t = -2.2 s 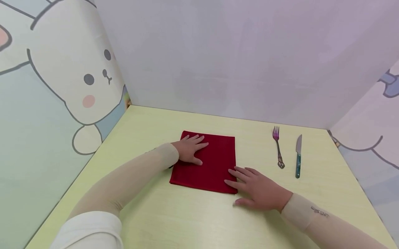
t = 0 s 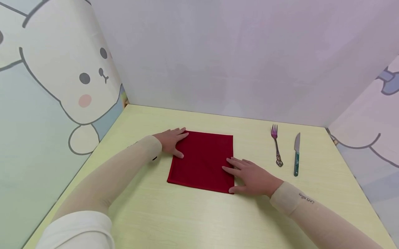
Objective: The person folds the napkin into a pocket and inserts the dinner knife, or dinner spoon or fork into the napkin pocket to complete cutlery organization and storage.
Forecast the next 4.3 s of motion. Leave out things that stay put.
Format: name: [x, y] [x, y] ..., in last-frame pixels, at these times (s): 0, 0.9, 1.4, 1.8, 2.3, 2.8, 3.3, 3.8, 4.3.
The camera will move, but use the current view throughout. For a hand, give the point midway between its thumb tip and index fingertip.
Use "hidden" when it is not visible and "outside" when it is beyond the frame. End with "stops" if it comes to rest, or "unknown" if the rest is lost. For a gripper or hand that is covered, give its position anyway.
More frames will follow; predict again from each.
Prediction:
red cloth napkin: [203, 160] [203, 160] [203, 160] [203, 163] [207, 164] [213, 163] [214, 157] stops

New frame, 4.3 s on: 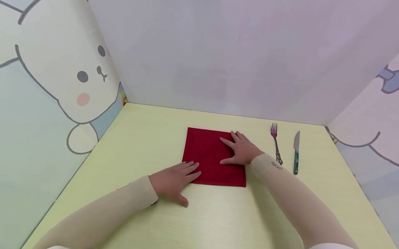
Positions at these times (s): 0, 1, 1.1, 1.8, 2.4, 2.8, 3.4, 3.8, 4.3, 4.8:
left hand: [195, 192] [195, 193] [195, 193] [195, 192] [195, 193] [190, 159] [192, 151] stops
right hand: [221, 151] [222, 152] [222, 152] [217, 160] unknown

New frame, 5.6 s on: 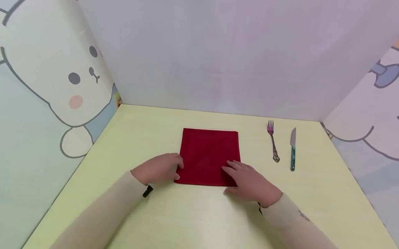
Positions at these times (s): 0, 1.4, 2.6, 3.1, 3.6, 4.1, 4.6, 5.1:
left hand: [181, 175] [176, 179] [181, 164] [179, 160] [181, 159] [178, 155] stops
right hand: [224, 182] [237, 181] [238, 177] [239, 178] [240, 174] [238, 168] [237, 159] [235, 159]

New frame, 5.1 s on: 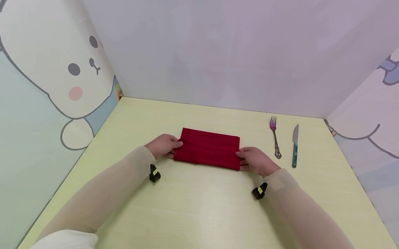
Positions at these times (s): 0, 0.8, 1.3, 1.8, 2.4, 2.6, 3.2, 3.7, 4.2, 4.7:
left hand: [181, 148] [179, 147] [180, 144] [180, 144] [182, 141] [181, 142] [182, 140] [173, 142] [178, 159] [182, 158]
right hand: [236, 155] [237, 153] [237, 152] [238, 152] [238, 153] [238, 153] [240, 153] [232, 152] [205, 177] [199, 176]

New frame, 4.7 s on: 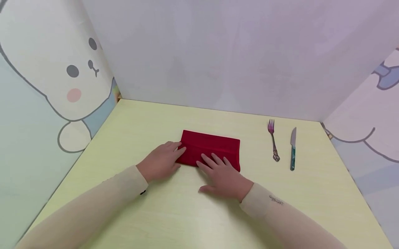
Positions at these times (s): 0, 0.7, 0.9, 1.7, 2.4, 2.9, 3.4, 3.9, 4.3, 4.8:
left hand: [181, 160] [190, 172] [191, 171] [191, 173] [187, 145] [180, 134] [185, 140] [187, 134] [188, 131] [192, 133]

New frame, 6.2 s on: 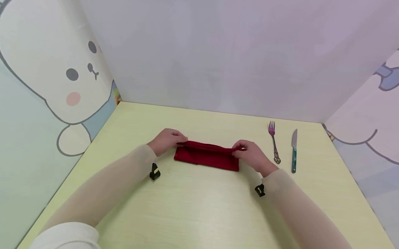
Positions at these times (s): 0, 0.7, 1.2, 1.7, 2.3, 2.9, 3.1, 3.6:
red cloth napkin: [208, 155] [209, 159] [209, 161] [210, 162] [208, 162] [203, 166] [203, 166] [207, 166]
left hand: [186, 142] [184, 155] [183, 161] [184, 169] [183, 170] [195, 169] [199, 178] [198, 182]
right hand: [233, 153] [236, 162] [237, 167] [238, 167] [222, 165] [205, 180] [205, 181] unknown

